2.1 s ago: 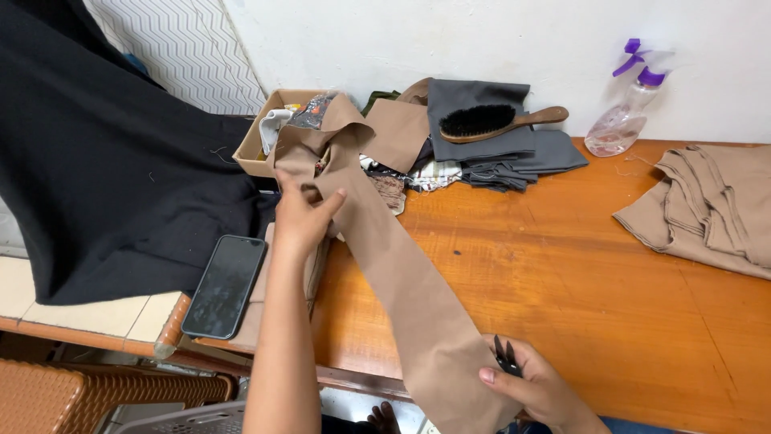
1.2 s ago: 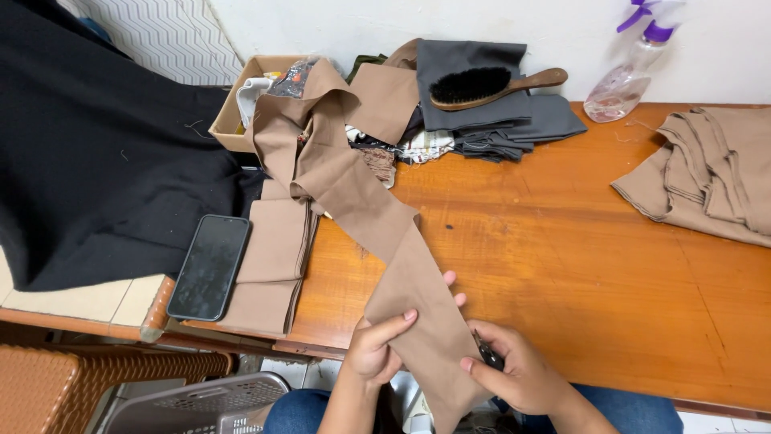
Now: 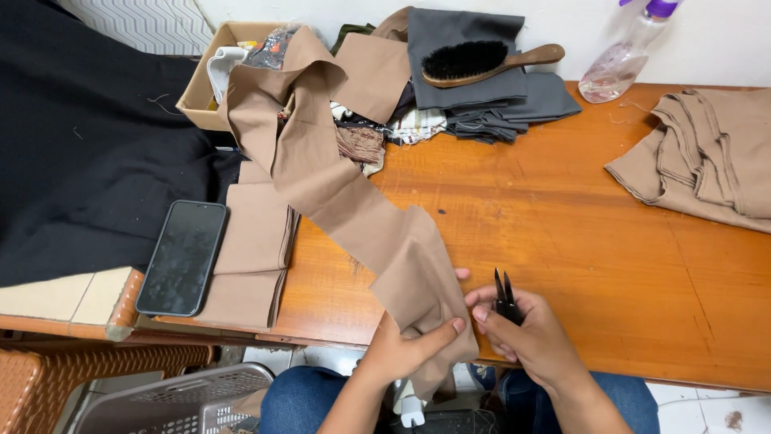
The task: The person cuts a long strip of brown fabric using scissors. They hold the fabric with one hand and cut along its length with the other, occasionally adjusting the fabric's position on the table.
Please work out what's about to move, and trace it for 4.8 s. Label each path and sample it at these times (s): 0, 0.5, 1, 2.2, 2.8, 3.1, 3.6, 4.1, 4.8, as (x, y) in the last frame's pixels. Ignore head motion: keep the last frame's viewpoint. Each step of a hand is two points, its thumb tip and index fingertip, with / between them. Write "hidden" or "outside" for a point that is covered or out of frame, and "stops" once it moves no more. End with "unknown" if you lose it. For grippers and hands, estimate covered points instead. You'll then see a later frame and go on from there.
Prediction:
black thread snip scissors: (506, 303) (510, 305) (515, 300) (519, 287) (523, 283) (520, 284) (535, 281) (567, 287) (530, 310)
left hand: (462, 320)/(464, 276) (439, 321)/(458, 304) (452, 310)/(450, 290) (448, 314)/(428, 273) (446, 310)/(377, 246) (449, 311)/(380, 245) (445, 310)/(386, 245) (411, 322)/(449, 288) (432, 327)/(440, 305)
right hand: (475, 311)/(466, 307) (476, 313)/(484, 318) (487, 303)/(481, 310) (487, 291)/(481, 291) (493, 283)/(488, 288) (490, 285)/(488, 294) (511, 277)/(506, 286) (578, 259)/(571, 265) (495, 308)/(492, 316)

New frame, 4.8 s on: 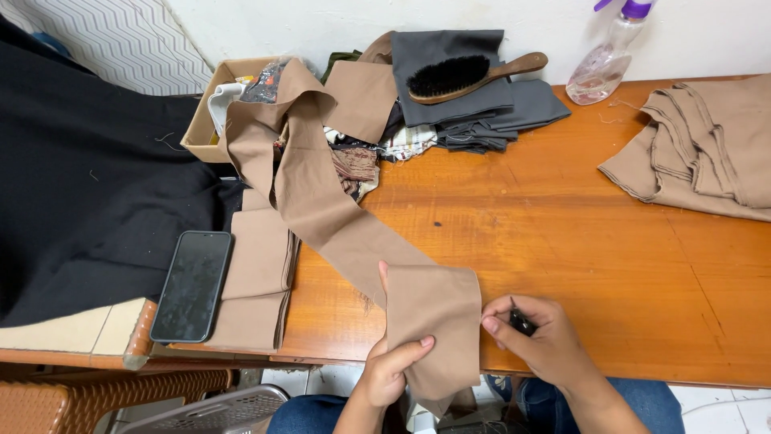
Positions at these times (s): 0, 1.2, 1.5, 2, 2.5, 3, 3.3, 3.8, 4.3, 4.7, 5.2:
black thread snip scissors: (520, 319) (518, 336) (506, 335) (510, 338) (517, 338) (515, 343) (516, 345) (522, 335) (519, 335) (514, 338) (524, 330)
left hand: (428, 342)/(436, 319) (398, 316)/(400, 269) (370, 260)/(391, 250) (358, 270)/(393, 254) (415, 296)/(347, 261) (397, 315)/(388, 258) (389, 310)/(372, 254) (402, 304)/(374, 243) (396, 308)/(348, 239) (419, 318)/(342, 245) (408, 306)/(395, 269)
right hand: (486, 320)/(485, 328) (492, 331)/(469, 316) (473, 341)/(474, 339) (477, 346)/(484, 349) (485, 344)/(493, 347) (480, 347)/(484, 346) (484, 350)/(485, 349) (493, 341)/(493, 331) (492, 340)/(489, 327) (486, 345)/(485, 337) (495, 337)/(483, 323)

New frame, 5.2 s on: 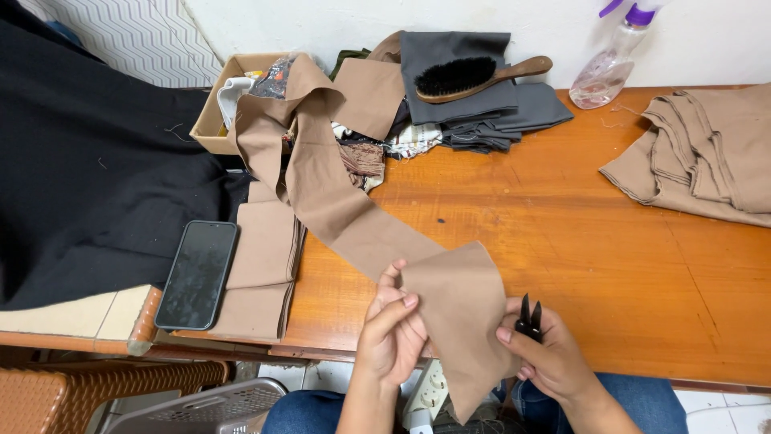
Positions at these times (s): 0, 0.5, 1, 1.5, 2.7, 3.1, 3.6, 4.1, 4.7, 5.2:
long brown fabric strip: (361, 230) (361, 231) (355, 248) (362, 240) (354, 241) stops
black thread snip scissors: (528, 324) (523, 333) (516, 354) (521, 353) (516, 326) stops
black smartphone: (196, 275) (196, 275) (196, 275) (196, 275) (196, 275) (189, 269) (202, 271) (203, 271) (208, 267) (210, 267)
left hand: (415, 297)/(402, 262) (423, 317)/(400, 245) (280, 302)/(273, 240) (436, 308)/(442, 268) (425, 321)/(382, 332) (224, 276)/(155, 259) (229, 270)/(187, 250) (231, 267)/(175, 247) (238, 262)/(176, 243) (239, 263)/(175, 242)
right hand: (499, 331)/(487, 317) (490, 339)/(493, 346) (488, 362)/(489, 369) (492, 361)/(491, 368) (486, 333)/(487, 332) (483, 334)/(484, 331) (482, 336)/(483, 329) (480, 335)/(479, 334) (481, 337)/(481, 332) (487, 336)/(488, 333)

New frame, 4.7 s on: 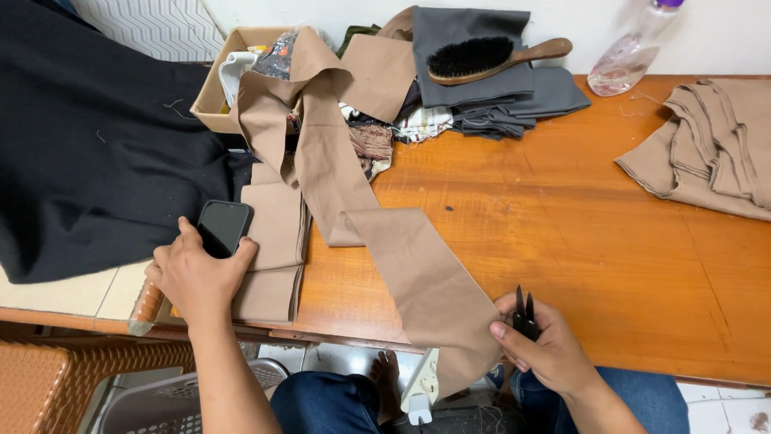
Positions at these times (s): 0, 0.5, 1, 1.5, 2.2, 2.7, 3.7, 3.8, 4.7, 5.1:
long brown fabric strip: (364, 225) (364, 226) (368, 224) (369, 235) (377, 231) (369, 234) (372, 239) stops
black thread snip scissors: (524, 318) (528, 317) (529, 319) (550, 313) (535, 316) (518, 321) (511, 336) (511, 331) (499, 328) (497, 329)
left hand: (244, 243)/(181, 221) (245, 244)/(180, 220) (302, 298)/(323, 310) (429, 337)/(465, 298) (462, 292)/(477, 273) (486, 289)/(492, 285) (496, 310)/(484, 309) (493, 304)/(480, 300) (484, 315)/(464, 315) (485, 313)/(470, 317)
right hand: (494, 328)/(494, 322) (500, 327)/(501, 324) (500, 328)/(499, 325) (513, 318)/(513, 312) (497, 325)/(497, 319) (523, 290)/(485, 280) (523, 307)/(497, 334) (523, 307)/(487, 331) (503, 307)/(486, 345) (501, 306)/(486, 345)

